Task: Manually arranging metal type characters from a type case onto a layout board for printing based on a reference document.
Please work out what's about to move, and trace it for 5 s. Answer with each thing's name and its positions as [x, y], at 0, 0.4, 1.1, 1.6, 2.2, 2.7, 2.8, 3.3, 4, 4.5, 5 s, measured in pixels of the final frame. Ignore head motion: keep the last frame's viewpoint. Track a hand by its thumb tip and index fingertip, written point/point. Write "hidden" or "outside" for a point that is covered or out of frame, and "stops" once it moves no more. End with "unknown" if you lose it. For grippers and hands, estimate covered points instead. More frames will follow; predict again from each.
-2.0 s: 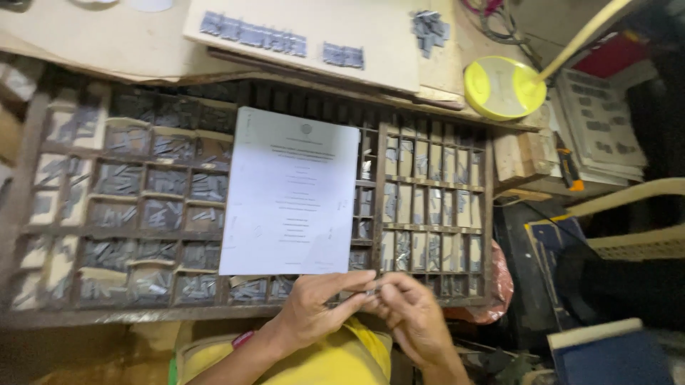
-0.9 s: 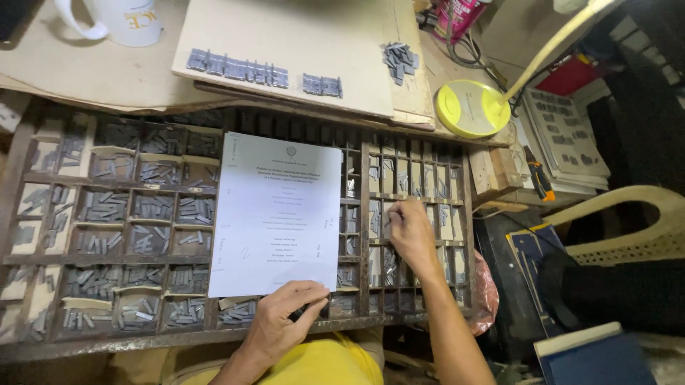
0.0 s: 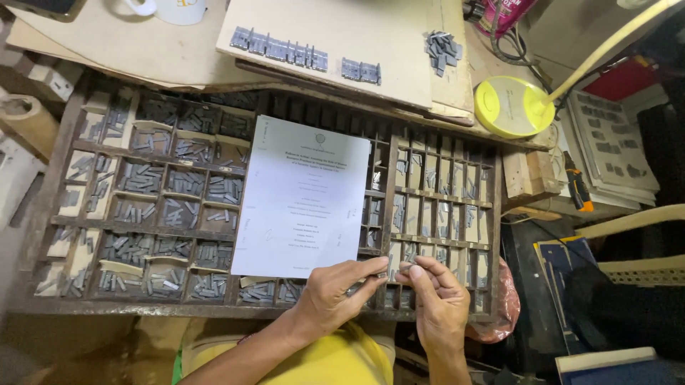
row of metal type: [366, 281] [370, 283] [342, 291] [323, 294] [325, 285] [327, 286] [329, 285] [322, 296] [327, 302] [390, 311] [378, 306]
small metal type piece: [408, 264] [392, 275] hidden hidden hidden hidden hidden hidden hidden hidden hidden
small metal type piece: hidden hidden hidden hidden hidden hidden hidden hidden [474, 306] [439, 311] [391, 280]
left hand: [383, 284]/[386, 259] [383, 289]/[386, 265] [357, 295]/[362, 273] [351, 291]/[352, 277] [344, 288]/[341, 261] [343, 290]/[340, 264] [343, 289]/[340, 268] [341, 296]/[345, 280] [353, 300]/[360, 288] [398, 320]/[407, 299] [355, 312]/[370, 297]
right hand: [415, 272]/[414, 258] [400, 281]/[395, 279] [400, 281]/[396, 289] [412, 270]/[406, 285] [408, 267]/[403, 286] [406, 268]/[401, 275] [398, 272]/[395, 270] [484, 309]/[482, 299] [482, 310]/[482, 302] [450, 319]/[449, 308] [395, 293]/[389, 281]

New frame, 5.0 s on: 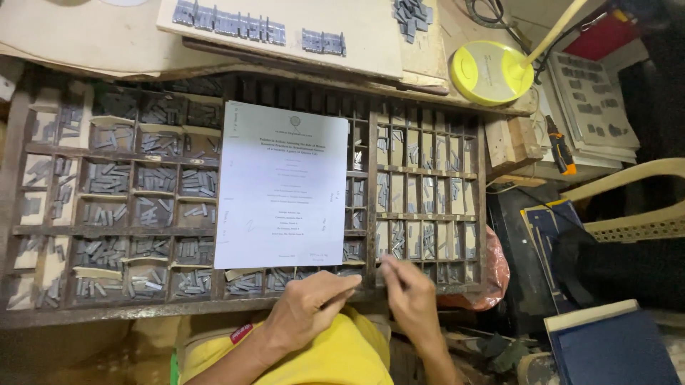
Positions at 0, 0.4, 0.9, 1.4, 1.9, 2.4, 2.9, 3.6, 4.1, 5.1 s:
row of metal type: [366, 286] [358, 283] [348, 280] [337, 282] [337, 281] [350, 284] [343, 275] hidden hidden [339, 276]
small metal type piece: [380, 259] [373, 266] [365, 274] [361, 276] [368, 276] [358, 279] hidden hidden hidden hidden
small metal type piece: hidden hidden hidden hidden hidden hidden hidden hidden [391, 227] [366, 270]
left hand: [345, 294]/[358, 277] [330, 290]/[346, 273] [344, 290]/[348, 270] [340, 288]/[343, 269] [338, 287]/[341, 266] [344, 291]/[352, 273] [344, 283]/[345, 262] [327, 276]/[335, 264] [327, 282]/[336, 270] [344, 283]/[343, 259]
right hand: [385, 271]/[379, 259] [383, 250]/[385, 245] [373, 277]/[371, 271] [373, 276]/[366, 273] [379, 275]/[370, 274] [365, 279]/[356, 277] [356, 270]/[341, 273] [456, 157]/[455, 152] [398, 232]/[388, 226] [375, 276]/[382, 257]

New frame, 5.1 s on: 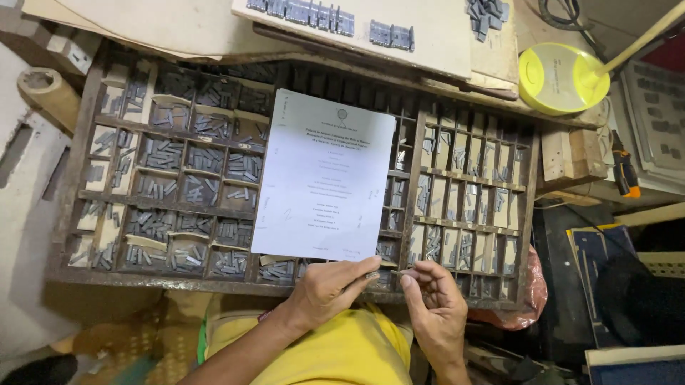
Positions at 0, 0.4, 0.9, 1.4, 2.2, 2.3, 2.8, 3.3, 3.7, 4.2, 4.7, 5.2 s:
row of metal type: [370, 276] [380, 283] hidden hidden hidden [369, 271] [380, 280] [382, 299] [340, 271] [329, 274] [381, 253] [389, 257]
small metal type piece: hidden hidden hidden hidden hidden hidden hidden hidden hidden [438, 161] [425, 240] [405, 254]
left hand: [374, 283]/[378, 259] [375, 287]/[384, 265] [354, 288]/[370, 276] [356, 283]/[369, 271] [371, 277]/[373, 259] [375, 281]/[375, 255] [383, 290]/[386, 260] [382, 306]/[403, 285] [356, 275]/[360, 253] [354, 272]/[359, 256] [391, 261]/[389, 228] [394, 267]/[394, 235]
right hand: [407, 281]/[415, 262] [396, 287]/[405, 262] [445, 227]/[443, 219] [438, 204]/[442, 205] [412, 274]/[409, 266] [410, 277]/[407, 268] [409, 283]/[405, 277] [394, 289]/[384, 269] [439, 153]/[440, 134] [439, 163]/[435, 163] [435, 246]/[435, 228] [417, 259]/[408, 251]

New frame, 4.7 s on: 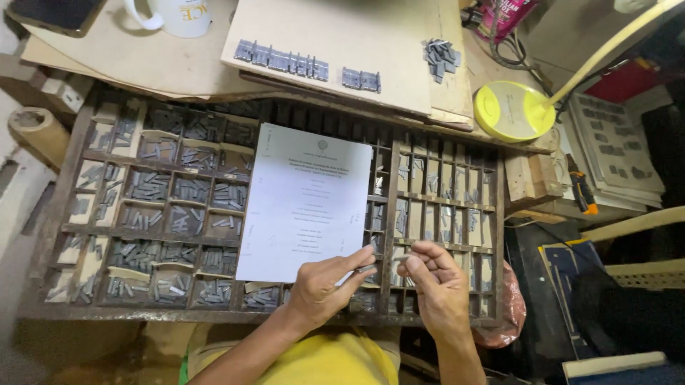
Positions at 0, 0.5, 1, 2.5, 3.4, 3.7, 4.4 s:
row of metal type: [362, 271] [369, 274] hidden [377, 306] [336, 306] [335, 308] [371, 293]
small metal type piece: [402, 258] [385, 271] hidden hidden hidden hidden hidden
small metal type piece: hidden hidden hidden hidden hidden [404, 267] [408, 289]
left hand: [372, 278]/[368, 246] [375, 284]/[373, 252] [359, 300]/[368, 273] [379, 314]/[385, 284] [352, 306]/[361, 295] [354, 308]/[361, 295] [377, 302]/[382, 272]
right hand: [412, 263]/[412, 246] [396, 275]/[388, 269] [406, 272]/[397, 291] [388, 306]/[383, 301] [404, 276]/[402, 269] [409, 276]/[406, 265] [420, 292]/[415, 280]

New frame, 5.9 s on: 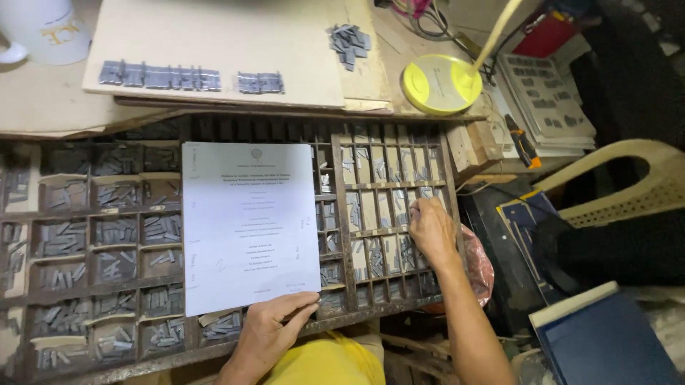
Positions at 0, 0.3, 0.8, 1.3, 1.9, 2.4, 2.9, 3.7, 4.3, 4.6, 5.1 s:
row of metal type: [293, 314] [295, 317] [347, 298] [351, 300] [342, 306] [339, 306] [339, 310] stops
small metal type piece: hidden [413, 224] [371, 289] [362, 296] hidden hidden hidden hidden hidden hidden hidden
left hand: [314, 313]/[318, 296] [311, 316]/[320, 298] [352, 307]/[353, 279] [348, 309]/[349, 283] [344, 313]/[340, 285] [343, 313]/[338, 288] [342, 316]/[339, 293] stops
right hand: [415, 213]/[414, 211] [415, 227]/[412, 227] [378, 293]/[376, 286] [370, 299]/[367, 293] [360, 308]/[351, 299] [357, 312]/[352, 299] [351, 312]/[345, 310] stops

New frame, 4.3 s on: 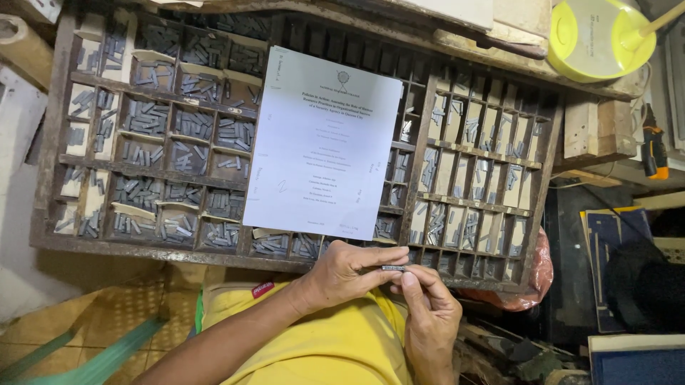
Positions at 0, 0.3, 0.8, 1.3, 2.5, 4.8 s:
row of metal type: [394, 267] [393, 268] [393, 268] [393, 269] hidden outside
right hand: [407, 277]/[399, 270] [406, 277]/[400, 271] [406, 276]/[398, 270] [405, 278]/[398, 271] [380, 269]/[389, 260] outside

